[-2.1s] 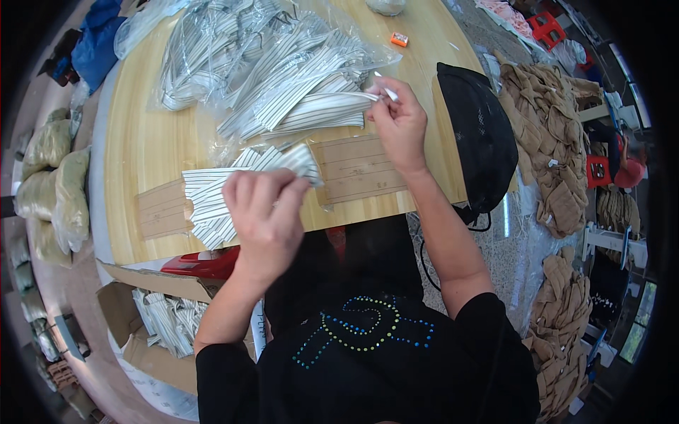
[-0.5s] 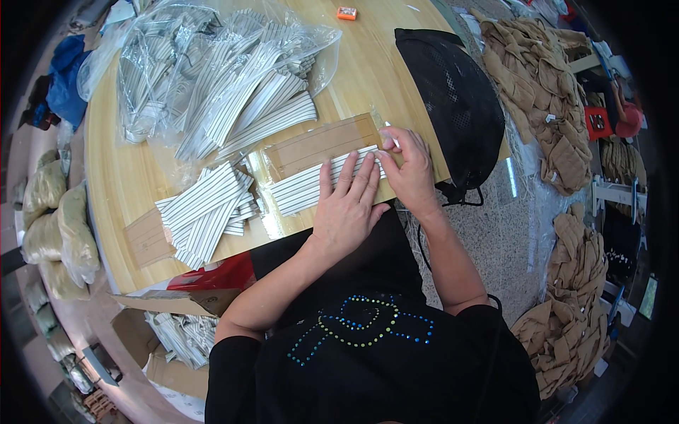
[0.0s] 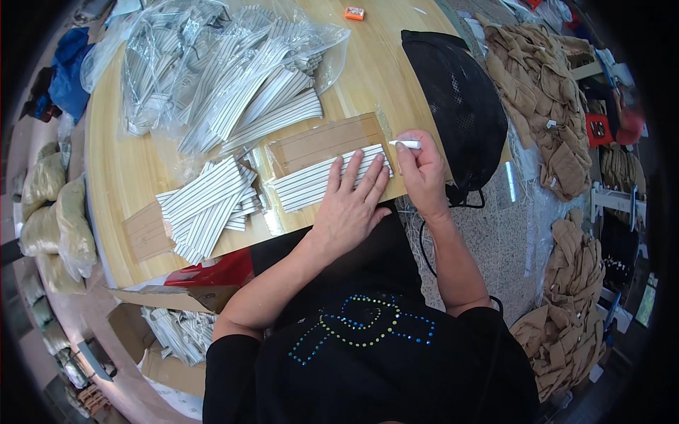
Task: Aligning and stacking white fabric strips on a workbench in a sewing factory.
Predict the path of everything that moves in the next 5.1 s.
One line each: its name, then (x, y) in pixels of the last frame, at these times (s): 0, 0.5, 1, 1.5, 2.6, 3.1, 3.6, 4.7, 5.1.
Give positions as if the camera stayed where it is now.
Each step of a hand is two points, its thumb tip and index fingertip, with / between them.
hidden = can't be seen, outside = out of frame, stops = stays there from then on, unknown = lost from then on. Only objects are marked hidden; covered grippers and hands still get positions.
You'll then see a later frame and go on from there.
white marking pencil: (408, 144) (389, 150) (356, 158) (322, 170) (399, 140) (400, 141) (397, 150) (349, 158) (319, 167)
white striped fabric strip: (330, 178) (331, 180) (335, 178) (335, 178) (206, 190) stops
white striped fabric strip: (276, 119) (276, 119) (276, 119) (276, 119) (325, 169) (330, 178) (329, 177) (335, 178) (335, 179)
left hand: (385, 212)/(383, 168) (387, 213)/(388, 171) (387, 209)/(387, 174) (387, 193)/(393, 160) (346, 200)/(354, 169) (382, 206)/(380, 171) (382, 207)/(379, 171) (382, 205)/(389, 178) (387, 195)/(392, 165)
right hand: (394, 149)/(395, 137) (385, 154)/(385, 148) (352, 164)/(352, 157) (316, 174)/(317, 167) (384, 149)/(386, 136) (386, 154)/(390, 136) (393, 152)/(391, 145) (344, 165)/(345, 158) (317, 174)/(318, 168)

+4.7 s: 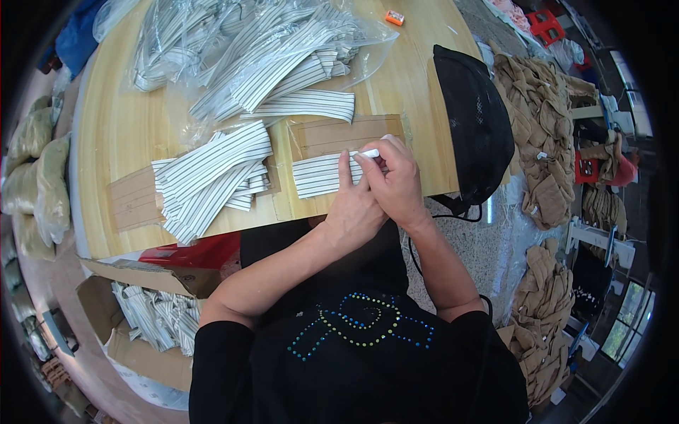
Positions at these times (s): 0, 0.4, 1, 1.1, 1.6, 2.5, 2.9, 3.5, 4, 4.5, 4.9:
white marking pencil: (368, 154) (336, 158) (364, 94) (386, 98) (414, 145) (407, 158) (411, 148) (407, 157) (373, 158) (339, 164) (379, 112)
white striped fabric strip: (348, 172) (350, 172) (257, 142) (219, 149) (207, 154) stops
white striped fabric strip: (302, 104) (302, 104) (306, 105) (319, 111) (344, 163) (343, 172) (345, 170) (345, 171) (349, 171) (350, 172) (333, 182)
left hand: (387, 206)/(398, 180) (394, 197)/(404, 168) (277, 172)/(287, 165) (244, 164)/(253, 156) (384, 195)/(393, 170) (391, 212)/(397, 176) (392, 210)/(399, 176) (392, 210)/(399, 179) (386, 209)/(393, 184) (400, 204)/(408, 169) (381, 187)/(382, 175)
right hand: (361, 160)/(363, 153) (333, 164)/(334, 158) (362, 102)/(363, 87) (376, 115)/(377, 98) (400, 156)/(404, 141) (402, 163)/(402, 156) (401, 155)/(401, 153) (401, 162)/(401, 155) (371, 160)/(371, 154) (336, 168)/(337, 159) (374, 118)/(370, 103)

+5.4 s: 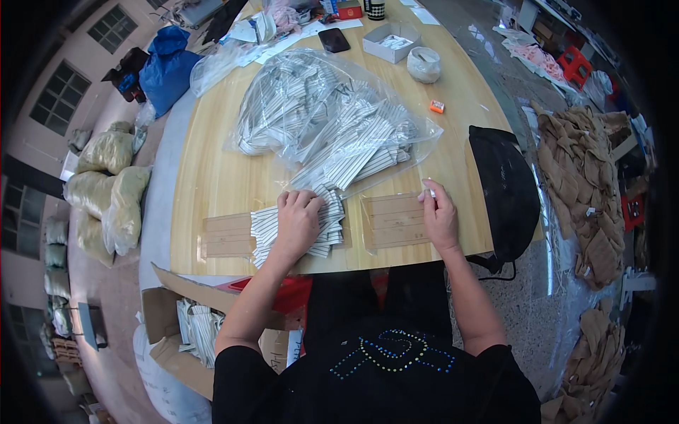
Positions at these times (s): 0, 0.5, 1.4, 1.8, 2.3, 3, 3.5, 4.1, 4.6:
white marking pencil: (432, 192) (424, 193) (433, 190) (445, 185) (446, 181) (482, 187) (462, 191) (451, 197) (448, 192)
stack of striped fabric strips: (296, 227) (296, 227) (296, 227) (314, 213) (184, 273) (213, 335) hidden hidden hidden
clear plastic bag: (324, 117) (328, 112) (331, 116) (331, 116) (331, 116) (331, 116) (331, 116) (336, 124) (325, 70)
heap of striped fabric strips: (331, 127) (338, 126) (335, 117) (335, 117) (335, 117) (335, 117) (335, 117) (335, 117) (347, 101)
left hand: (313, 208)/(322, 201) (369, 174)/(353, 140) (378, 208)/(369, 157) (313, 227)/(303, 207) (190, 295)/(180, 286) (172, 328)/(170, 329) (223, 118)/(216, 116) (246, 96)/(249, 100) (245, 5)/(254, 6)
right hand: (428, 195)/(425, 183) (422, 197)/(421, 184) (429, 195)/(427, 181) (436, 189)/(435, 177) (439, 184)/(438, 172) (471, 185)/(473, 173) (450, 193)/(453, 182) (443, 203)/(445, 191) (439, 196)/(443, 183)

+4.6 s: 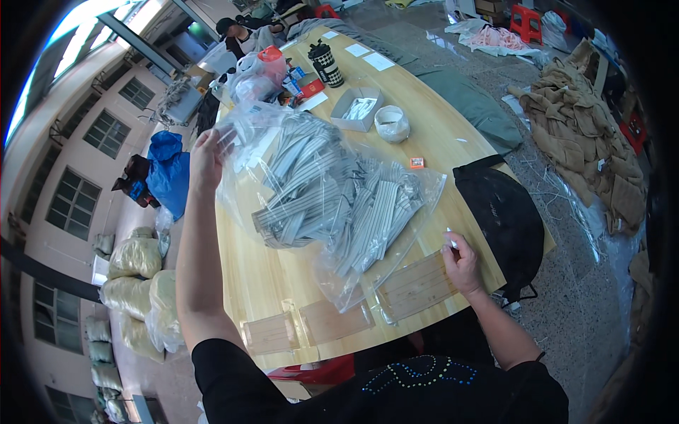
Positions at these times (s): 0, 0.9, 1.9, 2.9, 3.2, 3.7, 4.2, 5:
white marking pencil: (452, 242) (447, 239) (454, 235) (410, 186) (410, 180) (439, 183) (471, 254) (466, 261)
clear plastic bag: (302, 185) (263, 191) (290, 196) stops
heap of striped fabric strips: (334, 196) (353, 226) (363, 225) (354, 218) (355, 227) stops
white striped fabric strip: hidden (408, 237) (408, 216) (381, 221) (382, 217) (399, 223) (425, 287) (418, 300)
left hand: (214, 129)/(223, 128) (176, 126)/(172, 130) (429, 265)/(424, 231) (383, 268)/(384, 249) (376, 239)/(377, 230) (376, 247)/(376, 241) (446, 304)/(448, 287) (454, 314)/(449, 287)
right hand: (445, 249)/(445, 235) (442, 249)/(442, 234) (444, 243)/(444, 229) (417, 194)/(401, 180) (413, 192)/(403, 176) (430, 208)/(427, 186) (456, 270)/(461, 248) (456, 276)/(457, 257)

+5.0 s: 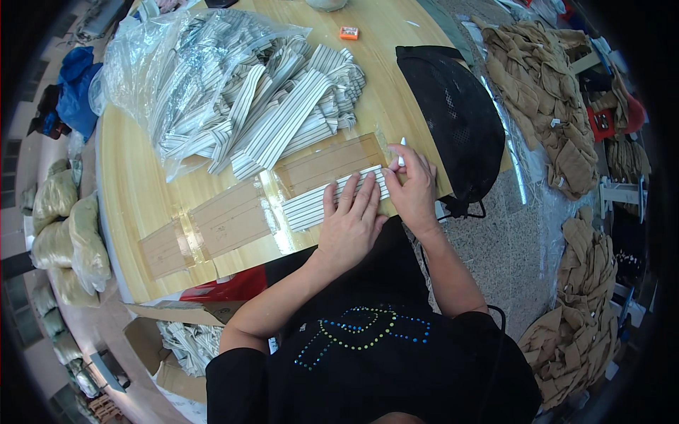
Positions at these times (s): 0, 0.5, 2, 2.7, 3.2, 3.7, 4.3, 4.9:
white marking pencil: (401, 156) (405, 150) (358, 181) (344, 152) (336, 60) (396, 159) (419, 156) (391, 169)
white striped fabric strip: (335, 198) (333, 197) (338, 199) (334, 199) (240, 214) (220, 208) stops
white striped fabric strip: (289, 119) (289, 119) (289, 119) (289, 119) (293, 119) (330, 194) (338, 196) (338, 197)
left hand: (381, 220)/(376, 185) (383, 225)/(382, 190) (386, 223)/(386, 195) (379, 212)/(384, 193) (280, 199)/(282, 194) (376, 214)/(379, 184) (389, 220)/(384, 187) (391, 221)/(389, 188)
right hand: (385, 173)/(389, 148) (389, 167)/(397, 143) (357, 186)/(356, 178) (336, 162)/(332, 154) (330, 75)/(328, 62) (382, 169)/(386, 153) (400, 162)/(405, 147) (386, 173)/(387, 166)

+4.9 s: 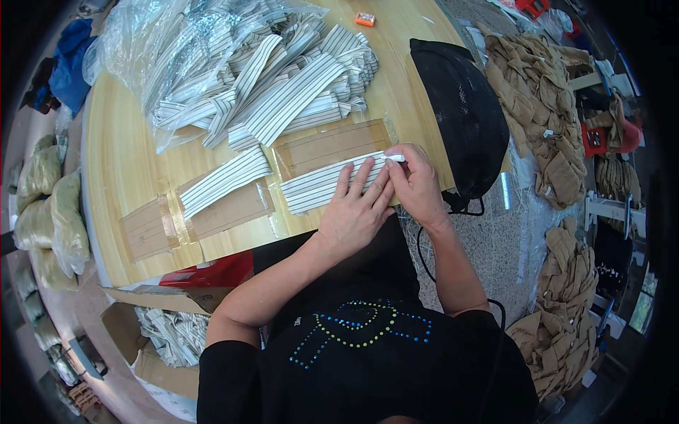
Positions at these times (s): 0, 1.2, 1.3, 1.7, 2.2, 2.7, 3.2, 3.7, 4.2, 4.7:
white marking pencil: (395, 158) (332, 152) (352, 97) (352, 46) (399, 148) (405, 146) (402, 146) (415, 156) (397, 159) (362, 167)
white striped fabric strip: (337, 182) (339, 181) (330, 189) (233, 186) stops
white striped fabric strip: (296, 98) (296, 98) (296, 98) (287, 100) (332, 175) (333, 182) (332, 181) (334, 182) (339, 182) (343, 182)
left hand: (390, 212)/(390, 178) (385, 196)/(391, 171) (376, 198)/(383, 178) (271, 177)/(277, 168) (353, 198)/(365, 172) (379, 209)/(383, 177) (374, 207)/(376, 174) (383, 215)/(385, 179) unknown
right hand: (390, 162)/(391, 154) (331, 153)/(328, 139) (341, 109)/(337, 95) (339, 61)/(336, 49) (382, 158)/(388, 141) (386, 160)/(396, 136) (385, 162)/(395, 135) (400, 155)/(407, 143) (394, 162)/(390, 154) (362, 172)/(361, 164)

